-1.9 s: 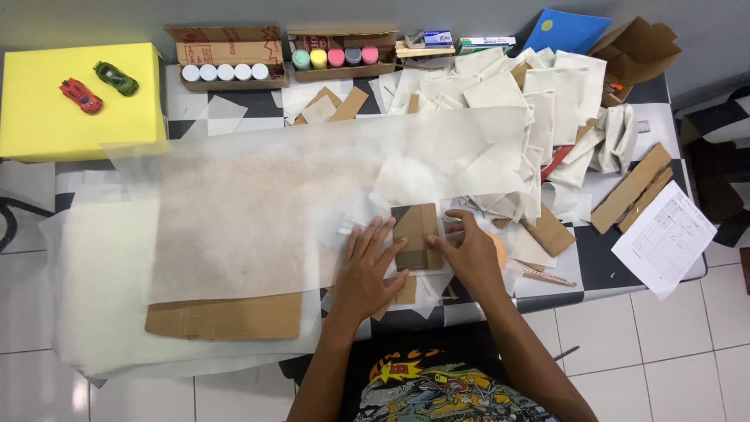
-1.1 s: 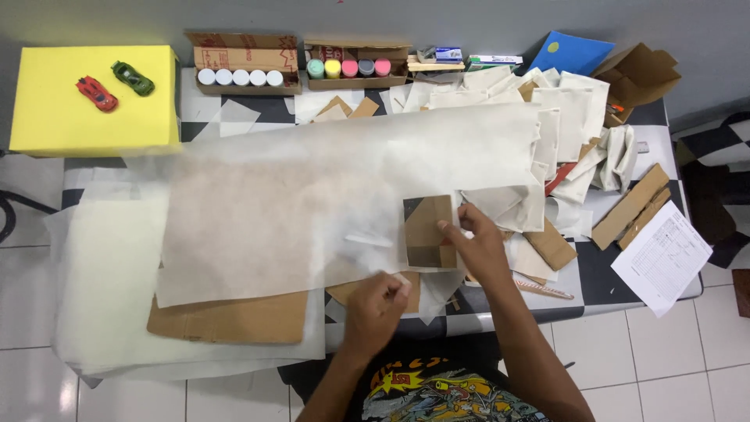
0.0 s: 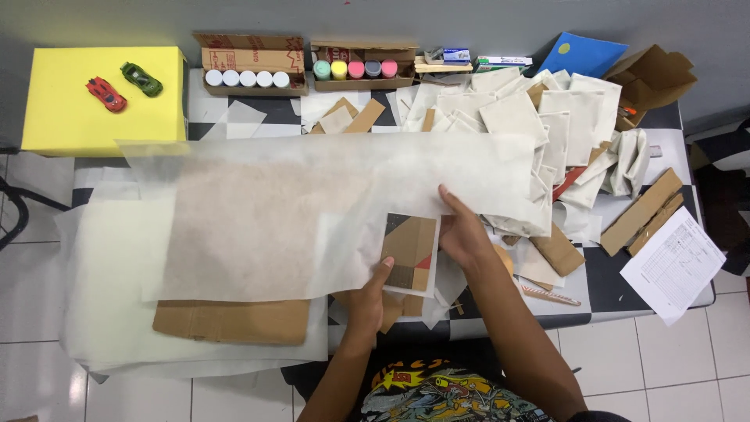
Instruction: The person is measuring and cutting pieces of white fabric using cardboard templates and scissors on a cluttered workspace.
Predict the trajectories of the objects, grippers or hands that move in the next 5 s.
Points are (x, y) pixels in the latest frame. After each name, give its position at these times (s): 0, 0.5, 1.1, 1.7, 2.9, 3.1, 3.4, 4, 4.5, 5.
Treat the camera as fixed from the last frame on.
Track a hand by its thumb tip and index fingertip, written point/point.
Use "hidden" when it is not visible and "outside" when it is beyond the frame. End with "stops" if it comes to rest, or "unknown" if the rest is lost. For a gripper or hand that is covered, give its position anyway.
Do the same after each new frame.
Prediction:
large translucent white fabric sheet: (316, 205) (336, 169) (307, 173) (312, 173) (315, 174) stops
small cardboard template with black and red corners: (409, 252) (404, 218) (399, 218) (400, 219) (401, 219) (401, 220) (401, 222) (404, 228) stops
left hand: (393, 256)/(372, 236) (382, 230)/(353, 205) (393, 217)/(373, 212) (394, 220)/(382, 212) (391, 221)/(381, 213) (392, 223)/(383, 214) (393, 218)/(376, 209) (397, 233)/(381, 218) (398, 232)/(377, 215) (393, 236)/(377, 219)
right hand: (438, 187)/(424, 187) (490, 114)/(462, 95) (413, 208)/(412, 193) (408, 220)/(406, 211) (406, 219)/(405, 211) (406, 222)/(406, 212) (404, 223)/(403, 212) (410, 208)/(412, 197) stops

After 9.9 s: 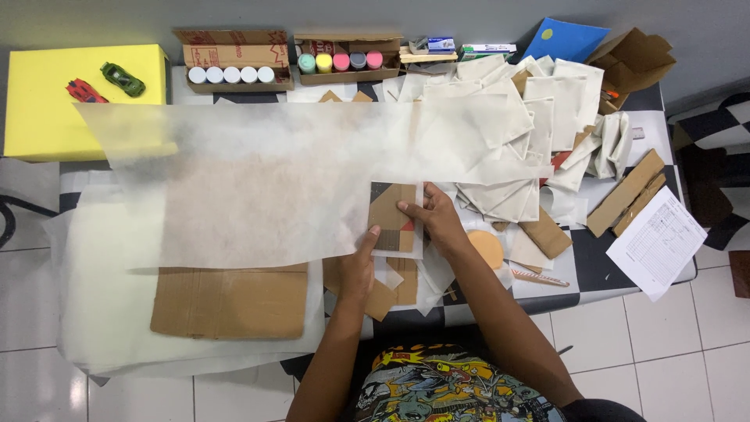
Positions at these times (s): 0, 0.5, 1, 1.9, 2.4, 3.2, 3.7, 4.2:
left hand: (383, 228)/(363, 212) (382, 224)/(359, 206) (383, 225)/(363, 209) (384, 226)/(362, 209) (380, 225)/(360, 211) (384, 244)/(390, 242) stops
right hand: (397, 206)/(402, 186) (398, 206)/(402, 187) (398, 204)/(401, 187) (399, 201)/(400, 186) (400, 221)/(418, 183) (404, 217)/(417, 193) (406, 226)/(417, 205) (409, 223)/(419, 204)

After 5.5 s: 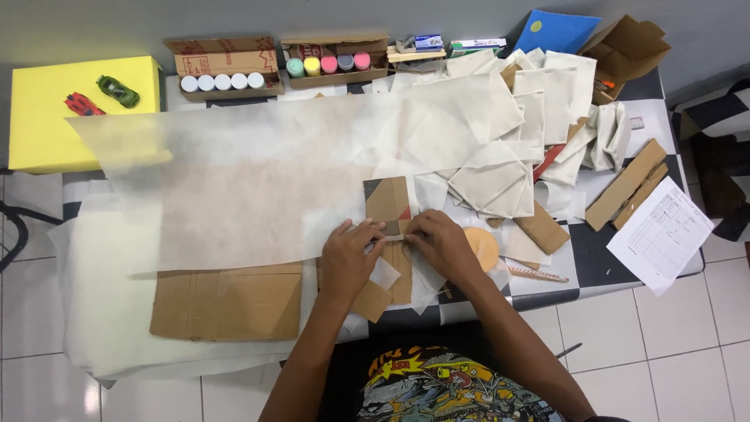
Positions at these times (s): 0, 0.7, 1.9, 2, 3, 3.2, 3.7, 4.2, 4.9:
large translucent white fabric sheet: (296, 175) (296, 177) (296, 179) (294, 180) (255, 193) (142, 138) (233, 114) (260, 202) (260, 190)
small cardboard template with black and red corners: (387, 207) (385, 205) (387, 199) (387, 197) (396, 188) (392, 198) hidden hidden hidden
left hand: (383, 240)/(383, 236) (379, 241)/(385, 238) (369, 229)/(380, 222) (370, 227)/(380, 220) (344, 240)/(345, 242) (288, 242)/(207, 242) (274, 238)/(262, 236) (184, 184)/(149, 192) (279, 264)/(275, 257)
right hand: (407, 237)/(408, 235) (406, 233)/(407, 227) (402, 222)/(398, 219) (401, 219)/(398, 218) (415, 184)/(409, 177) (425, 177)/(425, 166) (409, 194)/(408, 191) (376, 251)/(382, 249) (319, 276)/(314, 253)

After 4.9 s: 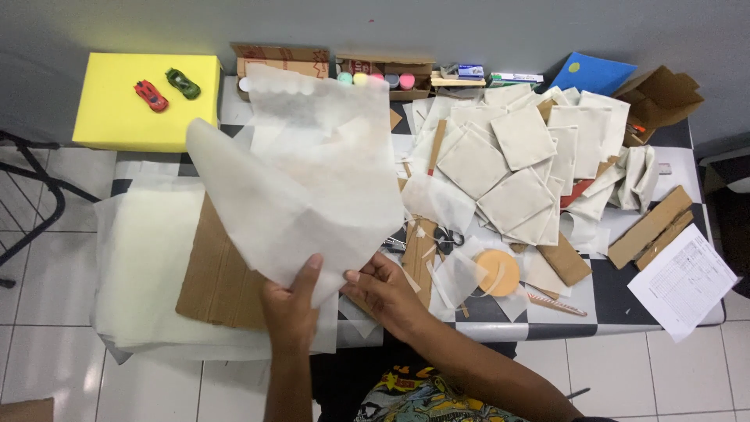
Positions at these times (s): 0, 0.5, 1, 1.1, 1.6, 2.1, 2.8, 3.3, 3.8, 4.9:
large translucent white fabric sheet: (307, 188) (336, 182) (550, 119) (549, 143) (523, 166) (476, 173) (473, 170) stops
left hand: (317, 259)/(311, 252) (304, 264)/(292, 248) (401, 201)/(381, 200) (417, 203)/(401, 202) (407, 226)/(397, 221) (406, 221)/(394, 220) (407, 221)/(396, 220) (406, 225)/(395, 223) (404, 250)/(394, 238) (402, 251)/(393, 236)
right hand: (350, 276)/(346, 255) (430, 144)/(423, 150) (638, 217)/(639, 222) (579, 214)/(582, 211) (581, 223)/(564, 254) (423, 281)/(420, 274) (424, 258)/(416, 264) (426, 252)/(422, 261) (426, 253)/(424, 258) (422, 256)/(432, 247)

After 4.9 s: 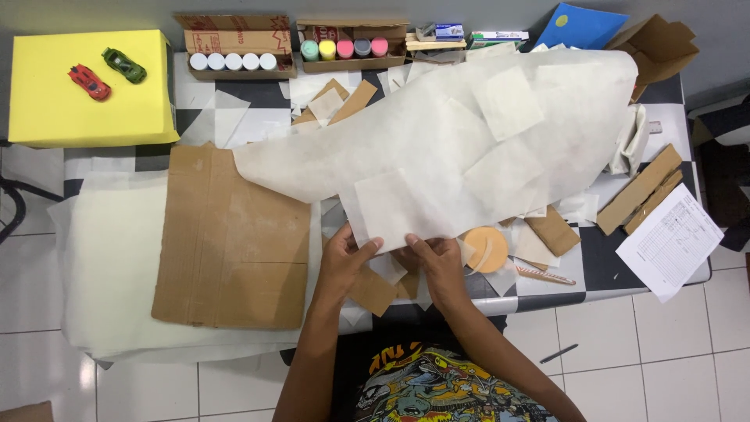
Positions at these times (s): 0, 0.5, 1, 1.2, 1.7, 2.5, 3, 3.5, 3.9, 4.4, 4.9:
large translucent white fabric sheet: (451, 147) (445, 146) (443, 148) (441, 152) (460, 146) (294, 163) (261, 196) stops
small cardboard template with black and red corners: hidden hidden hidden hidden hidden (470, 154) (384, 214) (382, 211) stops
left hand: (383, 239)/(373, 222) (375, 231)/(369, 218) (365, 226)/(362, 216) (360, 225)/(356, 218) (348, 214)/(366, 200) (233, 201)/(188, 194) (290, 226)/(219, 201) (386, 258)/(372, 223) (369, 249)/(371, 218) (370, 244)/(377, 215) (370, 243)/(382, 229)
right hand: (406, 240)/(416, 228) (408, 240)/(415, 227) (405, 233)/(408, 228) (398, 270)/(416, 272) (422, 224)/(425, 215) (485, 175)/(479, 161) (405, 225)/(392, 221) (413, 240)/(417, 234) (406, 238)/(402, 215) stops

